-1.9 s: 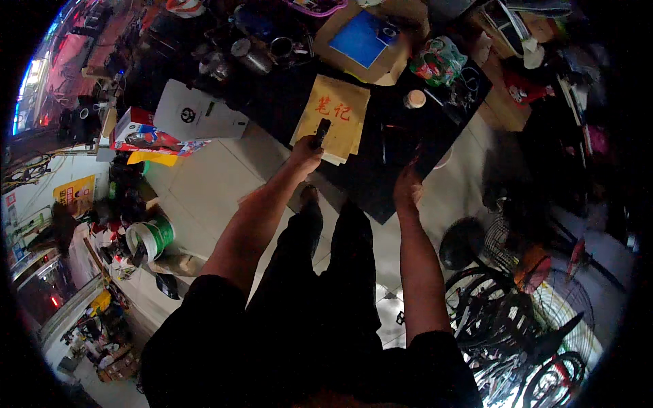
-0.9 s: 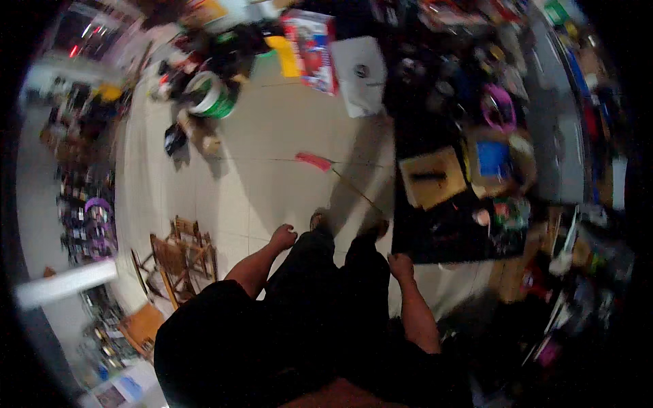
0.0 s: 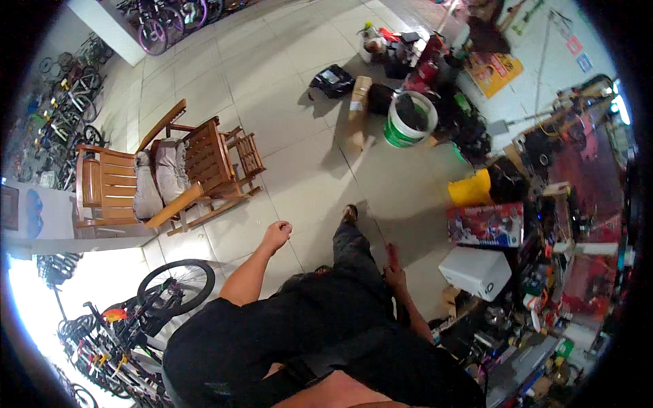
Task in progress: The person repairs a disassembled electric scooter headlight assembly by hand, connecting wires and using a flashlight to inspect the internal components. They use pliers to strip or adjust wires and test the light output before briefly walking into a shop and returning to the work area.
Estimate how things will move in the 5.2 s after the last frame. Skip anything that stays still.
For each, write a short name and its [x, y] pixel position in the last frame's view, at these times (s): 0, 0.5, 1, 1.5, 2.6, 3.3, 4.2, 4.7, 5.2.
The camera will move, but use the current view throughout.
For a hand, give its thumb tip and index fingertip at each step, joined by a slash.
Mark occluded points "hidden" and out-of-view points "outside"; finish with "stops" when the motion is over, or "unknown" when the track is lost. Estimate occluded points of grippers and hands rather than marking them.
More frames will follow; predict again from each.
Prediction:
left hand: [289, 227]/[290, 228] [270, 261]/[271, 267] [226, 102]/[226, 108] [237, 63]/[235, 68] outside outside outside outside outside
right hand: [383, 266]/[385, 271] [378, 173]/[379, 178] [339, 114]/[346, 120] [326, 48]/[328, 55] [392, 10]/[390, 12] [417, 2]/[417, 6] [429, 1]/[429, 4] [441, 6]/[441, 9] [441, 0]/[441, 3]

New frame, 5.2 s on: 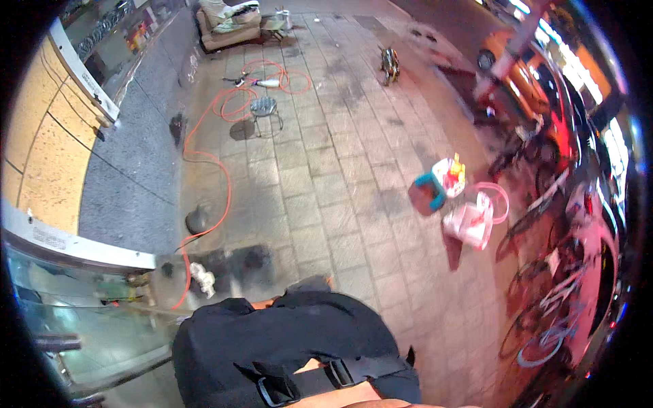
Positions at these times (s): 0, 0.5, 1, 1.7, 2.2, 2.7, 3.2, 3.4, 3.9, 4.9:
left hand: [269, 305]/[265, 305] [307, 190]/[304, 195] [329, 162]/[326, 170] [321, 97]/[319, 102] [306, 46]/[305, 50] [284, 18]/[282, 22] [276, 9]/[277, 12] [269, 6]/[271, 8] [267, 11]/[270, 10] [267, 23]/[268, 27]
right hand: [379, 331]/[377, 333] [413, 213]/[413, 217] [414, 144]/[416, 146] [383, 69]/[385, 70] [347, 34]/[350, 37] [308, 13]/[311, 16] [289, 10]/[293, 12] [282, 5]/[287, 6] [274, 8]/[277, 9] [266, 26]/[267, 28]

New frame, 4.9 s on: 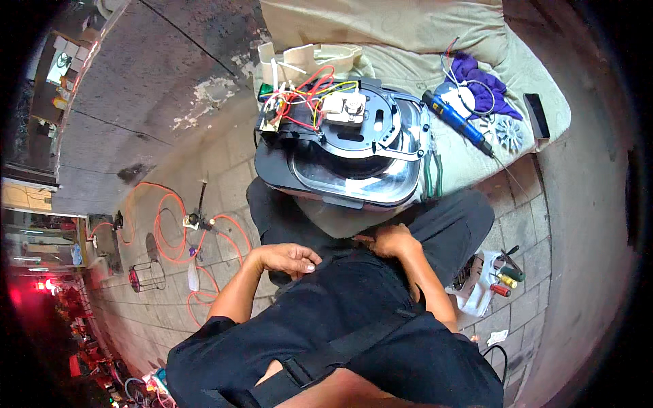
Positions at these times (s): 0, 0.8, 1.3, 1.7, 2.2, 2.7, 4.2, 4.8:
air fryer lid with motor and wires: [352, 131] [347, 131] [350, 130] [346, 128] [339, 113] [303, 117] [217, 101] [225, 106]
left hand: [310, 271]/[320, 268] [293, 160]/[284, 138] [255, 158]/[245, 143] [256, 161]/[245, 147] [301, 152]/[278, 126] [276, 90]/[249, 67] [165, 98]/[168, 90] [166, 111]/[175, 94]
right hand: [367, 243]/[376, 240] [427, 139]/[420, 151] [429, 135]/[426, 149] [426, 120]/[424, 138] [398, 86]/[399, 116] [287, 44]/[297, 69] [518, 151]/[518, 159] [513, 142]/[509, 143]

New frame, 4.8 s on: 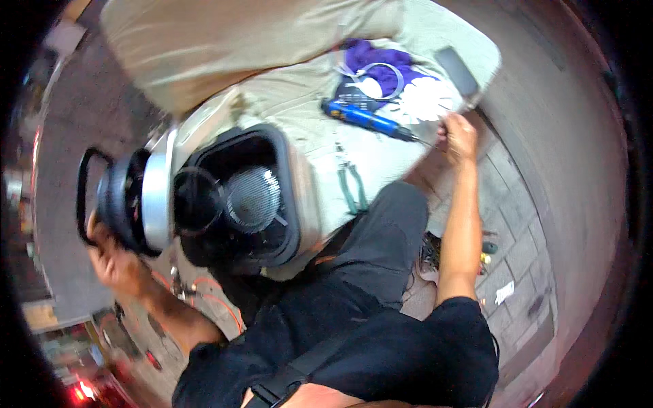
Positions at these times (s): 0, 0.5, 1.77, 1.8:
air fryer lid with motor and wires: [138, 201] [156, 184] [149, 202] [149, 201]
silver metal fan blade: [431, 99] [168, 120] hidden hidden
left hand: [94, 234]/[96, 213] [114, 192]/[109, 180] [111, 210]/[104, 197] [111, 210]/[104, 196]
right hand: [443, 113]/[439, 115] [204, 62]/[217, 82] [155, 162]/[168, 153] [155, 163]/[169, 154]

